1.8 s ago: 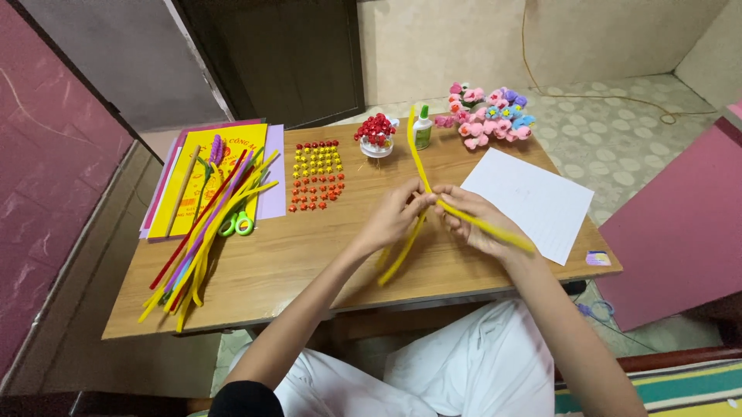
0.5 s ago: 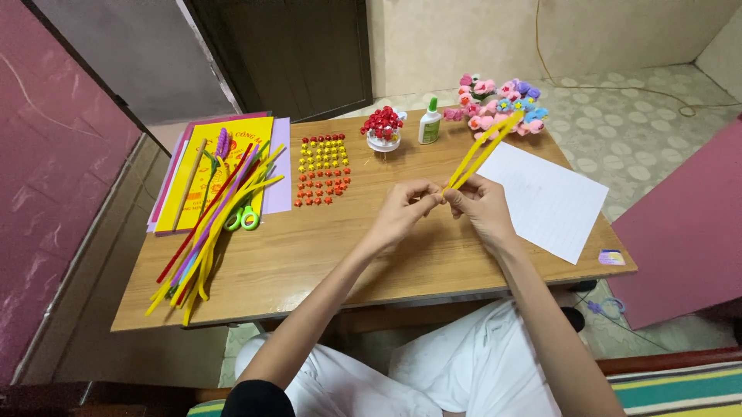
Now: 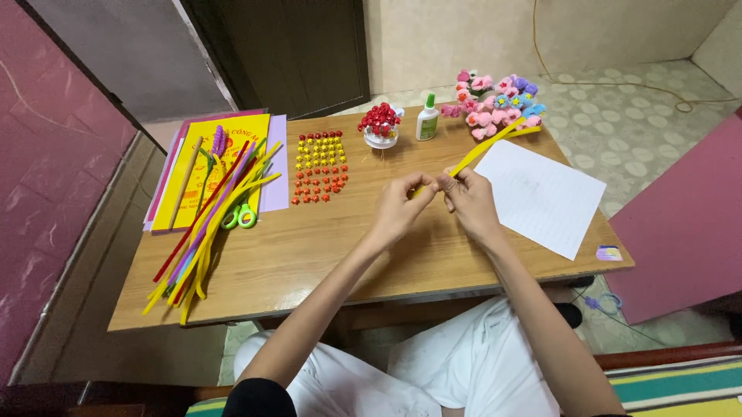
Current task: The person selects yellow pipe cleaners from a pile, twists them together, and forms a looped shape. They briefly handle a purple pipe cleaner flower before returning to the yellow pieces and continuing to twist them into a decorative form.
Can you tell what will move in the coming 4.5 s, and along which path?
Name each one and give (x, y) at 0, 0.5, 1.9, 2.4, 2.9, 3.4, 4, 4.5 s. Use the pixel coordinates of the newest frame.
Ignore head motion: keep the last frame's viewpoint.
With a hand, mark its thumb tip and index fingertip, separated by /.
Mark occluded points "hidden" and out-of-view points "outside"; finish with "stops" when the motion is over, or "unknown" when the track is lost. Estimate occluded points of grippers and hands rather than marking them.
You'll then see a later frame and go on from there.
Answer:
twisted pair of yellow pipe cleaners: (448, 176) (438, 186) (431, 183) (436, 179) (431, 185) (429, 187) (436, 192) (433, 191)
left hand: (436, 186)/(438, 190) (432, 189)/(437, 189) (425, 190)/(435, 195) (420, 199)/(420, 196) (426, 197)/(428, 196) (421, 191)/(429, 182) (432, 203)/(436, 209) (419, 198)/(411, 198)
right hand: (441, 171)/(440, 181) (438, 179)/(438, 179) (427, 173)/(427, 184) (428, 179)/(433, 187) (431, 175)/(432, 184) (433, 178)/(440, 174) (433, 187)/(451, 174) (430, 190)/(451, 175)

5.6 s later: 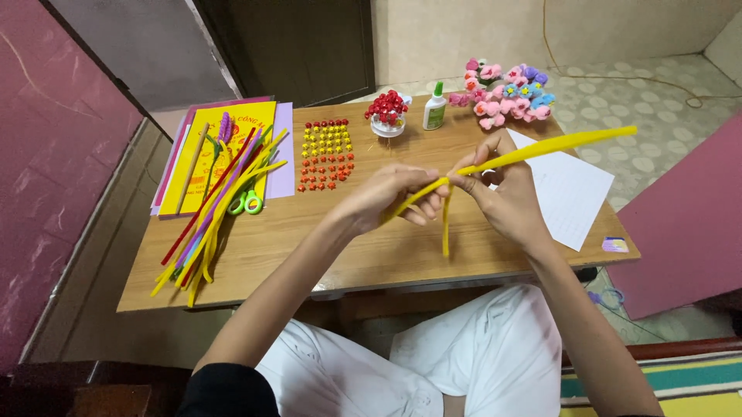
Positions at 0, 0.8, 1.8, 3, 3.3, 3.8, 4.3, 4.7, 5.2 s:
twisted pair of yellow pipe cleaners: (450, 178) (448, 178) (439, 177) (445, 183) (439, 173) (431, 168) (432, 175) stops
purple pipe cleaner flower with green stem: (224, 136) (224, 136) (224, 136) (224, 136) (224, 136) (222, 118) (221, 75) (306, 65) (355, 64)
left hand: (437, 173)/(446, 193) (440, 181)/(443, 187) (430, 182)/(436, 194) (431, 196)/(433, 201) (395, 180)/(396, 189) (222, 124)/(214, 123) (218, 85)/(221, 86) (308, 86)/(309, 76) (364, 126)/(365, 120)
right hand: (444, 174)/(474, 161) (444, 174)/(444, 178) (437, 172)/(433, 176) (447, 185)/(447, 170) (439, 175)/(437, 172) (431, 168)/(428, 170) (429, 176)/(426, 181) (429, 180)/(428, 184) (431, 183)/(432, 184)

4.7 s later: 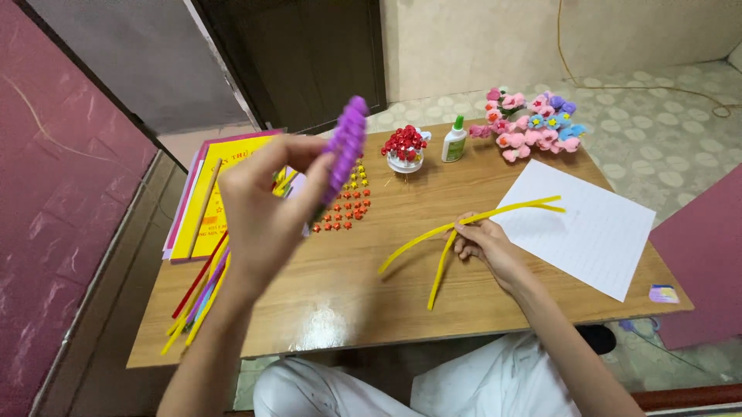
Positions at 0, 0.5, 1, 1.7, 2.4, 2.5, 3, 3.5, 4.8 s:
twisted pair of yellow pipe cleaners: (458, 224) (460, 225) (460, 226) (487, 216) (496, 212) (477, 219) (461, 226) stops
purple pipe cleaner flower with green stem: (336, 171) (434, 286) (430, 273) (413, 277) (436, 275) (435, 275) (425, 280) (415, 275) (386, 241)
left hand: (331, 158)/(332, 148) (402, 229)/(404, 222) (418, 242)/(421, 239) (424, 250)/(430, 258) (426, 257)/(413, 260) (425, 250)/(406, 259) (413, 245)/(400, 253) (402, 234)/(413, 226) (385, 244)/(380, 241)

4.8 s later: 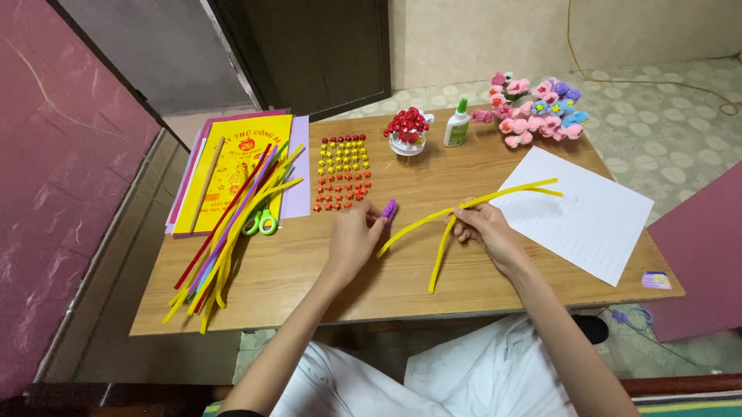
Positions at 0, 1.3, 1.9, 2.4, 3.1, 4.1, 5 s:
twisted pair of yellow pipe cleaners: (457, 208) (442, 193) (442, 192) (438, 194) (474, 193) (494, 188) (507, 202)
purple pipe cleaner flower with green stem: (386, 217) (374, 234) stops
left hand: (385, 221)/(380, 218) (424, 201)/(435, 205) (430, 194)/(439, 209) (441, 211)/(435, 200) (457, 207)/(470, 207) (482, 200)/(477, 211) (487, 229)/(513, 226)
right hand: (455, 210)/(452, 210) (430, 194)/(430, 190) (436, 191)/(431, 192) (435, 195)/(444, 193) (472, 188)/(472, 186) (498, 183)/(505, 192) (502, 196)/(496, 198)

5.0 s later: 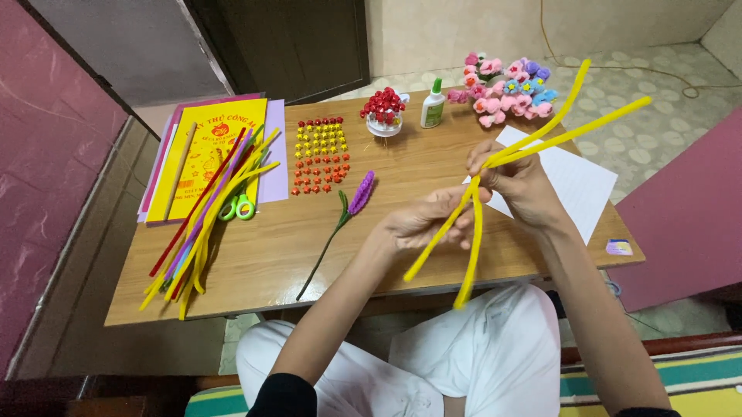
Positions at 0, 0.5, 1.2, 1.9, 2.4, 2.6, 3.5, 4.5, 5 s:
twisted pair of yellow pipe cleaners: (479, 173) (472, 169) (469, 165) (469, 169) (465, 165) (465, 164) (464, 154) (468, 169) (457, 172)
left hand: (461, 199)/(486, 196) (470, 191)/(459, 184) (442, 177)/(465, 195) (456, 195)/(447, 201) (438, 178)/(431, 192) (443, 179)/(451, 183) (433, 167)/(441, 168) (447, 197)/(432, 205) (443, 198)/(430, 207)
right hand: (474, 166)/(469, 169) (472, 159)/(474, 160) (468, 159)/(468, 162) (469, 165)/(477, 169) (468, 160)/(473, 163) (468, 153)/(467, 157) (480, 144)/(479, 143) (470, 163)/(467, 165) (458, 172)/(454, 170)

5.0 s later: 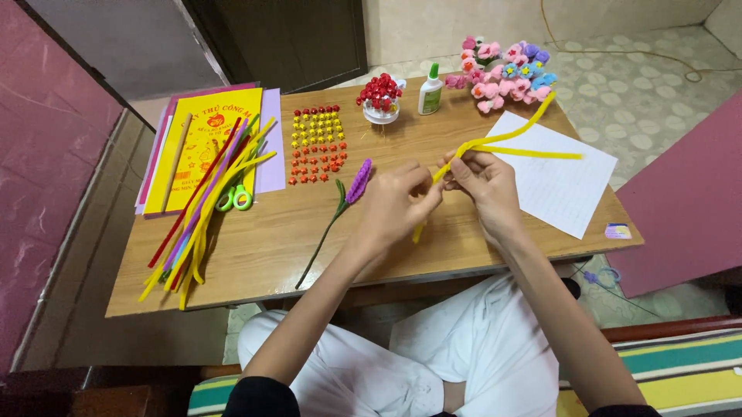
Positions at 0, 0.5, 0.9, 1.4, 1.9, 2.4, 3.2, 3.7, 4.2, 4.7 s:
twisted pair of yellow pipe cleaners: (454, 158) (465, 155) (469, 154) (460, 146) (444, 154) (444, 144) (432, 143) (446, 141) (444, 131) (452, 139)
left hand: (440, 184)/(428, 194) (439, 182)/(442, 173) (459, 190)/(459, 193) (429, 170)/(433, 169) (421, 177)/(429, 182) (429, 171)/(421, 173) (418, 178)/(420, 178) (411, 159)/(412, 164) (422, 169)/(431, 172) (416, 162)/(413, 169)
right hand: (455, 157)/(451, 156) (472, 142)/(465, 147) (474, 139)/(468, 145) (458, 144)/(454, 145) (447, 143)/(440, 148) (440, 138)/(437, 145) (425, 148)/(424, 136) (435, 142)/(441, 136) (436, 138)/(435, 133) (438, 141)/(440, 140)

